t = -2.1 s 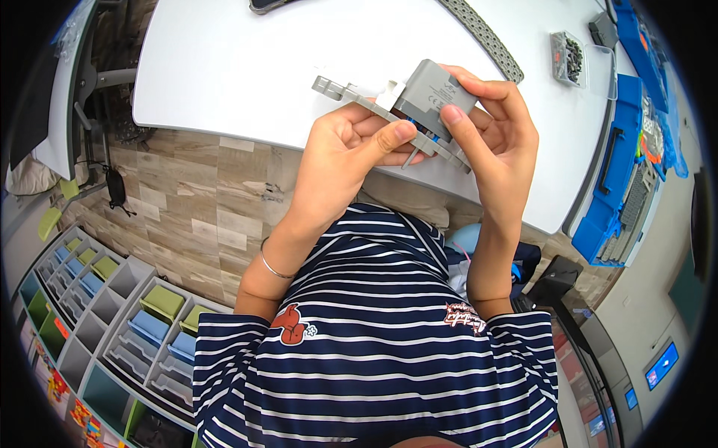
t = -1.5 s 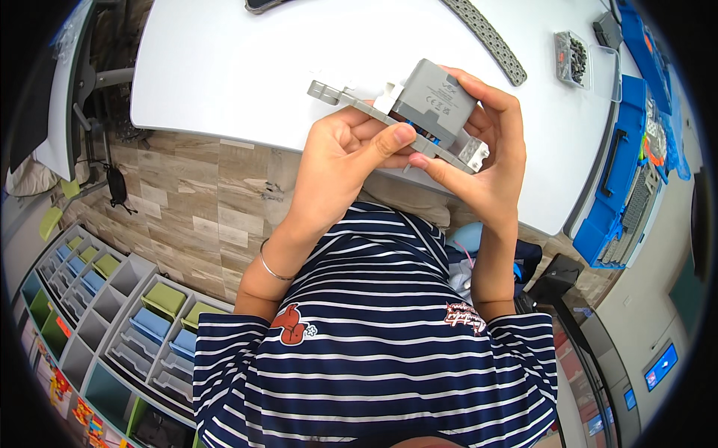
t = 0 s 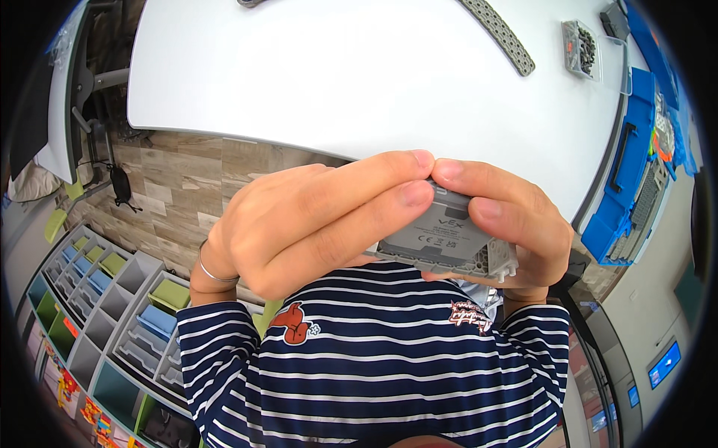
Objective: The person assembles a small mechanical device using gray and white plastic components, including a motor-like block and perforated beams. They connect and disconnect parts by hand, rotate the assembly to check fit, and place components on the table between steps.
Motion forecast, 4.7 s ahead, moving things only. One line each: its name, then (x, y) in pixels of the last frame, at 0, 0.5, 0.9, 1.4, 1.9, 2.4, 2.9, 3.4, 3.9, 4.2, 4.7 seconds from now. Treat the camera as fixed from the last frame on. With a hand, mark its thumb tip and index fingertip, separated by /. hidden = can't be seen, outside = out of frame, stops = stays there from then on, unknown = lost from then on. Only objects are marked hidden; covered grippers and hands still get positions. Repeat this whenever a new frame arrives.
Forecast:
gray motor and beam assembly: (432, 235) (431, 237) (423, 193) (426, 176) (428, 172) (433, 206) (434, 268) (434, 269) (432, 273) (432, 270) (436, 253)
left hand: (380, 235)/(413, 187) (381, 235)/(411, 180) (388, 224)/(402, 120) (395, 204)/(396, 140) (401, 201)/(407, 144) (412, 248)/(413, 144) (419, 281)/(424, 204) (419, 284)/(422, 206) (421, 273)/(429, 213) (425, 273)/(441, 207) (418, 276)/(456, 191)
right hand: (428, 263)/(437, 207) (426, 275)/(441, 193) (423, 280)/(450, 104) (437, 215)/(431, 120) (437, 212)/(430, 123) (423, 286)/(454, 126) (420, 317)/(463, 217) (429, 278)/(454, 226) (415, 327)/(460, 242) (416, 328)/(463, 238) (417, 328)/(403, 267)

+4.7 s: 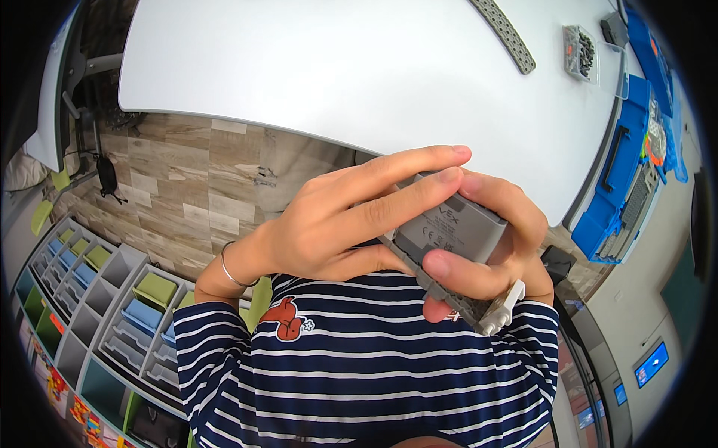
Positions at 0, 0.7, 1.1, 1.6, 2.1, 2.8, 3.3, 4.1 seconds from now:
gray motor and beam assembly: (442, 241) (442, 235) (443, 277) (438, 263) (429, 257) (451, 287) (448, 293) (422, 115)
left hand: (421, 265)/(466, 177) (430, 268)/(460, 182) (422, 279)/(452, 202) (420, 276)/(449, 186) (409, 254)/(433, 179) (433, 280)/(470, 216) (422, 292)/(460, 233) (409, 108)/(454, 122)
right hand: (422, 318)/(409, 255) (434, 329)/(426, 248) (414, 352)/(467, 218) (404, 335)/(461, 197) (395, 324)/(444, 183) (423, 360)/(472, 232) (422, 354)/(468, 241) (483, 75)/(490, 48)

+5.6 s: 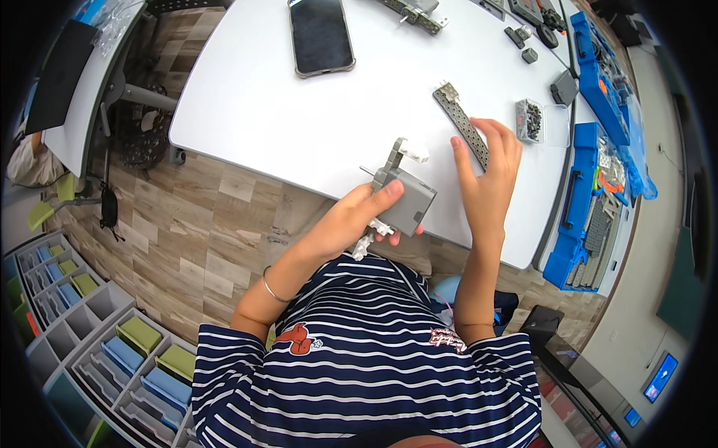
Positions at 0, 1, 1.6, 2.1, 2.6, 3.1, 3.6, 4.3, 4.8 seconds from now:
gray motor and beam assembly: (396, 200) (400, 225) (418, 207) (403, 180) (401, 160) (415, 196) (418, 206) stops
gray perforated beam with white connector: (466, 127) (462, 161) (429, 144) (437, 144) (435, 148) (431, 141) (425, 157) (423, 165) (422, 168)
left hand: (395, 176)/(416, 206) (408, 185)/(407, 235) (422, 182)/(406, 220) (390, 140)/(393, 194) (393, 176)/(393, 145) (407, 214)/(407, 166) (405, 224)/(410, 169) (413, 218)/(412, 181) (412, 216)/(413, 187)
right hand: (459, 143)/(476, 121) (474, 168)/(471, 154) (434, 165)/(429, 145) (409, 201)/(419, 137) (403, 189)/(409, 146) (441, 164)/(438, 144) (436, 182)/(433, 160) (435, 186)/(429, 170) (433, 189)/(423, 175)

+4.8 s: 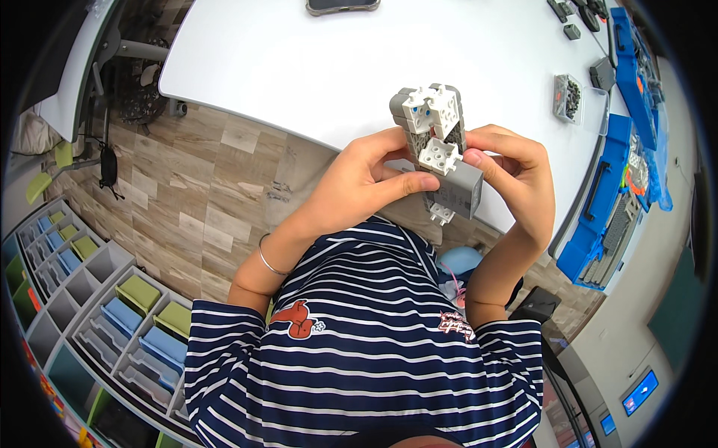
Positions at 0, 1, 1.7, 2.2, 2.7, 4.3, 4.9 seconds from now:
gray motor and beam assembly: (443, 174) (447, 174) (447, 176) (450, 174) (452, 192) (414, 120) (486, 111)
gray perforated beam with white connector: (453, 127) (459, 134) (459, 139) (461, 137) (481, 170) (370, 104) (462, 96)
left hand: (437, 182)/(440, 148) (438, 187)/(438, 126) (438, 197)/(436, 126) (443, 198)/(447, 135) (431, 193)/(459, 146) (388, 145)/(374, 89) (447, 120)/(447, 80)
right hand: (464, 153)/(453, 135) (455, 210)/(461, 141) (453, 197)/(462, 144) (450, 201)/(462, 146) (420, 214)/(460, 137) (470, 167)/(483, 106) (484, 155)/(518, 83)

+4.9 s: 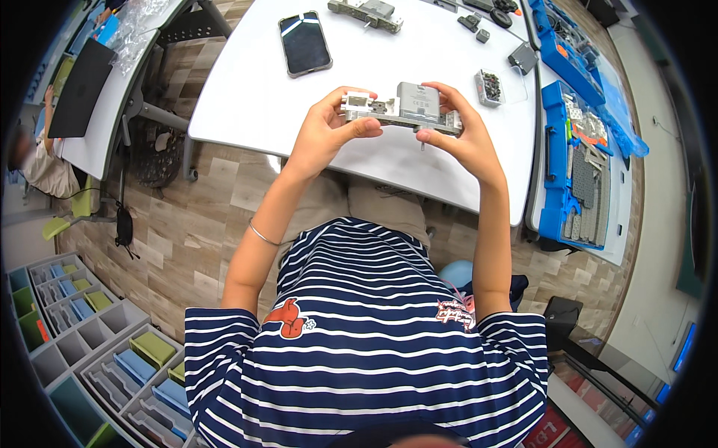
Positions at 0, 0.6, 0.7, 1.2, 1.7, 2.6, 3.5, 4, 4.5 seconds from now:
gray motor and beam assembly: (406, 110) (430, 88) (437, 83) (436, 73) (434, 76) (438, 79) (434, 79) (439, 75) (440, 78)
gray perforated beam with white connector: (387, 105) (405, 81) (408, 77) (419, 63) (416, 67) (422, 69) (421, 69) (428, 66) (429, 68)
left hand: (376, 119)/(376, 99) (399, 78)/(401, 70) (406, 70)/(409, 63) (394, 76)/(404, 52) (395, 71)/(401, 53) (401, 69)/(404, 52) (397, 71)/(403, 54) (399, 71)/(406, 48) (401, 73)/(409, 46)
right hand: (415, 140)/(428, 86) (457, 92)/(444, 80) (465, 89)/(453, 78) (449, 95)/(461, 68) (450, 99)/(461, 76) (455, 105)/(463, 88) (453, 100)/(459, 85) (458, 95)/(457, 86) (454, 101)/(459, 85)

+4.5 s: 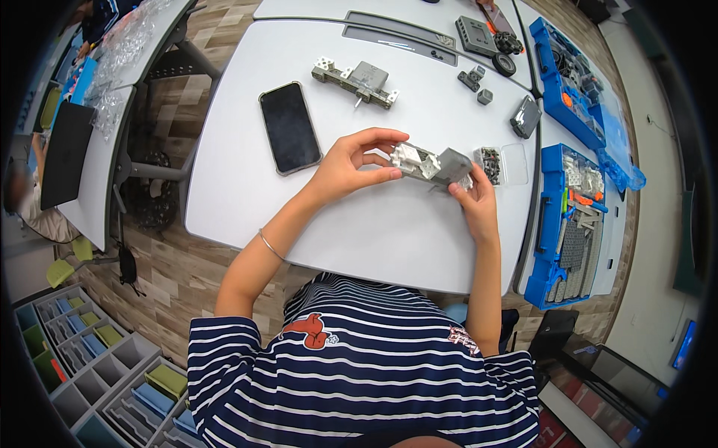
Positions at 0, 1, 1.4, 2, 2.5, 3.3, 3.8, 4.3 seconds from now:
left hand: (396, 176)/(406, 138) (393, 168)/(403, 146) (394, 184)/(410, 153) (330, 78)/(332, 48) (334, 98)/(320, 75) (343, 99)/(346, 69) (343, 106)/(344, 72) (346, 105)/(344, 74)
right hand: (450, 185)/(456, 160) (448, 178)/(461, 155) (396, 176)/(407, 156) (404, 203)/(404, 196) (406, 200)/(409, 189) (406, 199)/(410, 189) (404, 198)/(421, 175) (400, 203)/(421, 185)

